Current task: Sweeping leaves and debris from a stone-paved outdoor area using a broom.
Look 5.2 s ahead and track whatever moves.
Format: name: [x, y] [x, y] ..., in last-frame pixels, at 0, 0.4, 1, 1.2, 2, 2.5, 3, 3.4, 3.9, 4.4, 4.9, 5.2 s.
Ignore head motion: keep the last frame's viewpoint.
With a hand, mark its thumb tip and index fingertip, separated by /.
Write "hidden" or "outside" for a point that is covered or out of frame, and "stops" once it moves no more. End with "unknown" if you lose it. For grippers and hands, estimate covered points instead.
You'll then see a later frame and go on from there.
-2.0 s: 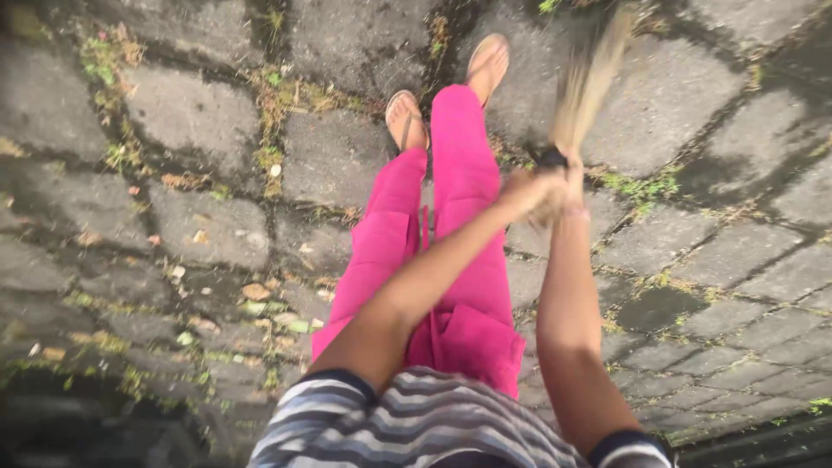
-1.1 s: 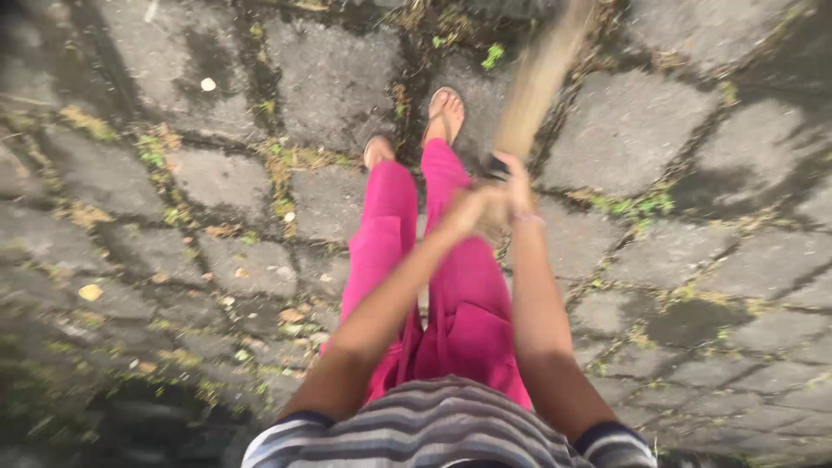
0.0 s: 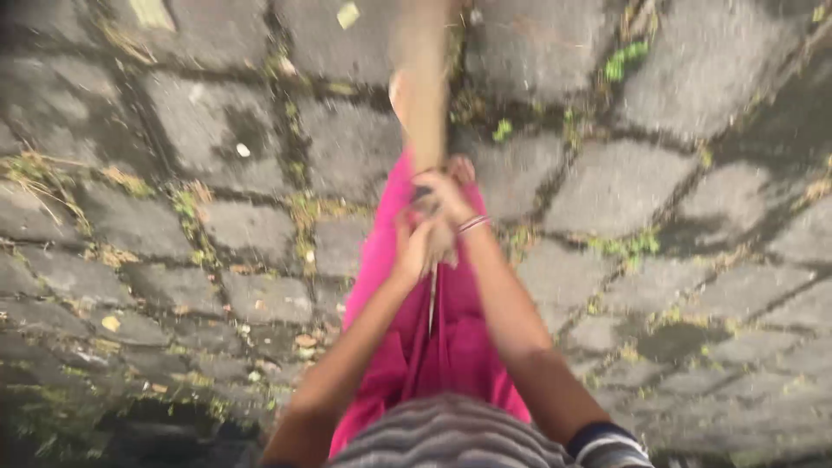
stick broom with black binding: [426, 127] [421, 106] [424, 45] [358, 60] [457, 4] outside outside outside outside outside outside outside
left hand: [440, 213]/[442, 200] [471, 231]/[443, 207] [441, 157]/[424, 152] [503, 153]/[461, 142] [524, 91]/[504, 80] [744, 57]/[727, 58] outside outside outside outside outside outside
right hand: [429, 179]/[421, 168] [441, 189]/[441, 184] [429, 97]/[427, 108] [437, 103]/[436, 114] [484, 40]/[476, 55] [712, 14]/[684, 24] outside outside outside outside outside outside

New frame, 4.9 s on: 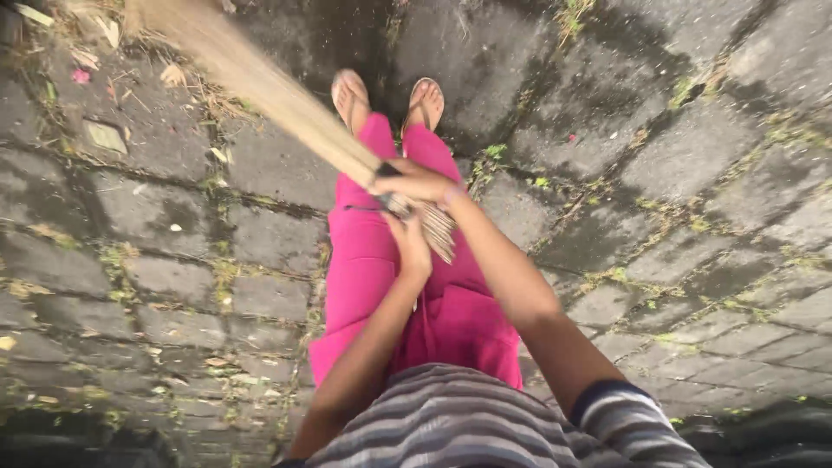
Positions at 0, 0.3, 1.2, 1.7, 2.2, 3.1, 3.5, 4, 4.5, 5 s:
stick broom with black binding: [309, 124] [535, 83] outside [138, 102] outside outside outside outside outside outside
left hand: [407, 207]/[383, 197] [526, 173]/[524, 155] [442, 109]/[446, 101] [256, 151]/[252, 146] outside outside outside outside outside outside
right hand: [377, 179]/[375, 179] [514, 142]/[506, 137] [407, 93]/[403, 81] [214, 132]/[227, 142] outside outside outside outside outside outside

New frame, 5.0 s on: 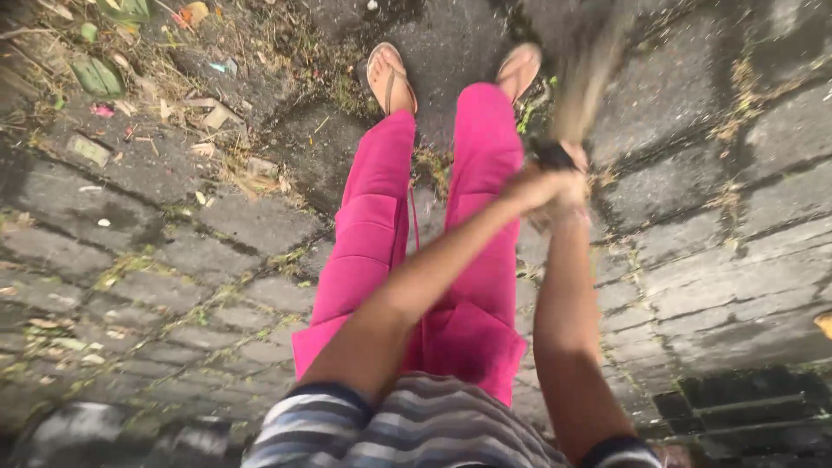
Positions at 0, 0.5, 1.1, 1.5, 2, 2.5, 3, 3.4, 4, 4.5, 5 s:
stick broom with black binding: [573, 114] [388, 94] [627, 57] [499, 33] outside outside outside outside outside outside outside
left hand: [552, 185]/[540, 183] [477, 188]/[437, 183] [613, 134]/[615, 142] [555, 140]/[529, 121] [544, 41]/[562, 58] [585, 32]/[524, 2] outside outside outside outside outside
right hand: [541, 157]/[529, 152] [454, 167]/[447, 158] [610, 86]/[587, 82] [542, 117]/[535, 116] outside outside/[523, 4] outside outside outside outside outside

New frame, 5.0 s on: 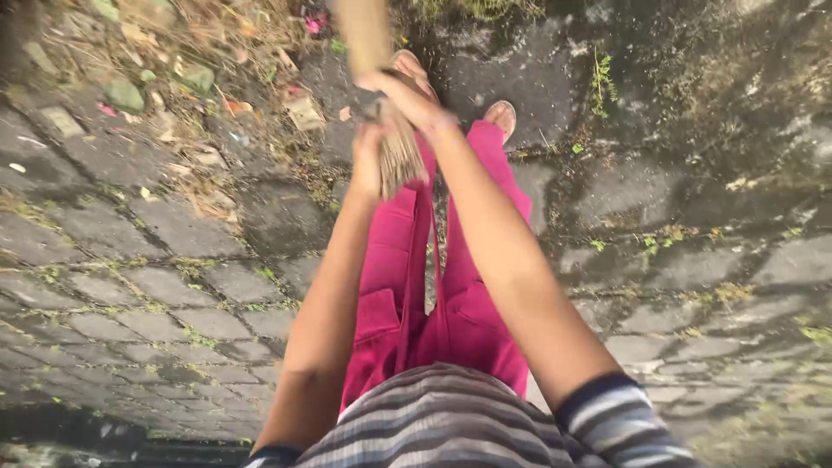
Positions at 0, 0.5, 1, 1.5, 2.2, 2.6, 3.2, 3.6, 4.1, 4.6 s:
stick broom with black binding: [369, 58] [581, 79] [340, 57] outside outside outside outside outside outside outside
left hand: [393, 126]/[402, 122] [547, 155]/[546, 158] [365, 141]/[371, 129] [585, 75]/[585, 58] [547, 41]/[536, 27] outside outside outside outside outside
right hand: [375, 72]/[385, 76] [561, 138]/[546, 147] [359, 102]/[358, 111] [594, 50]/[578, 60] outside outside outside outside outside outside

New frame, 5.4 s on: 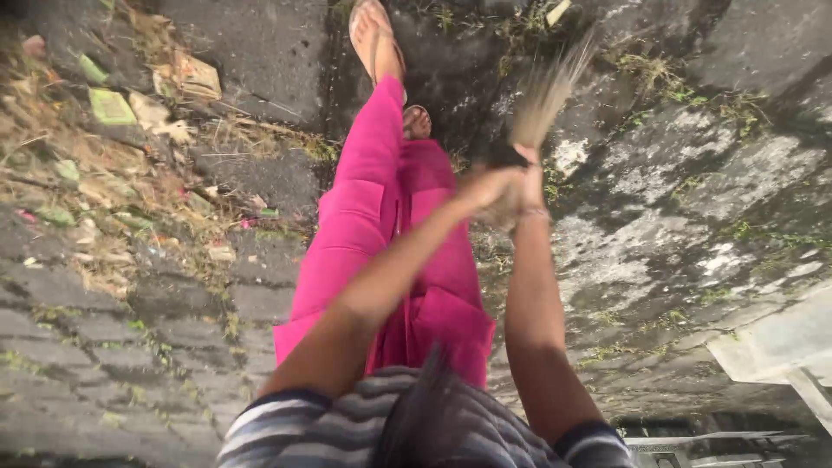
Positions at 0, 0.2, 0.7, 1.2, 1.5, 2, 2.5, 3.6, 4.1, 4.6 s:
stick broom with black binding: [530, 130] [393, 98] [557, 43] [312, 50] outside outside outside outside outside hidden
left hand: [511, 187]/[501, 195] [379, 188]/[396, 186] [537, 159]/[536, 142] [361, 138]/[359, 126] [545, 119]/[503, 94] [549, 43]/[551, 52] outside outside outside unknown
right hand: [527, 153]/[510, 157] [378, 152]/[375, 158] [535, 123]/[522, 123] [341, 92]/[336, 104] [525, 86]/[509, 90] outside/[521, 1] outside outside outside unknown

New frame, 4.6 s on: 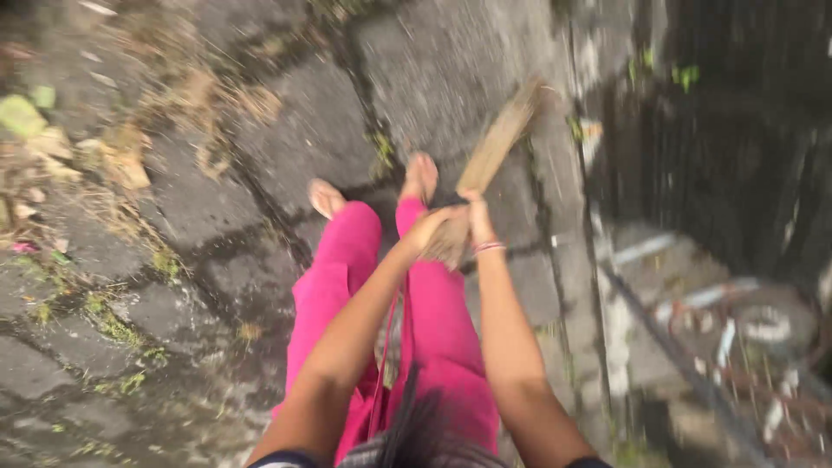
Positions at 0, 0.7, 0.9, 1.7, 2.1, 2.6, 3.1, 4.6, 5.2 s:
stick broom with black binding: [486, 162] [228, 197] [111, 267] outside outside outside outside [68, 402] [200, 392]
left hand: [458, 211]/[461, 221] [362, 331]/[324, 258] [210, 307]/[235, 264] outside outside outside outside [74, 450]/[102, 408] [186, 404]/[189, 385]
right hand: [466, 185]/[457, 187] [337, 283]/[332, 268] [262, 335]/[266, 315] outside outside outside outside [93, 386]/[132, 383] [233, 376]/[239, 364]

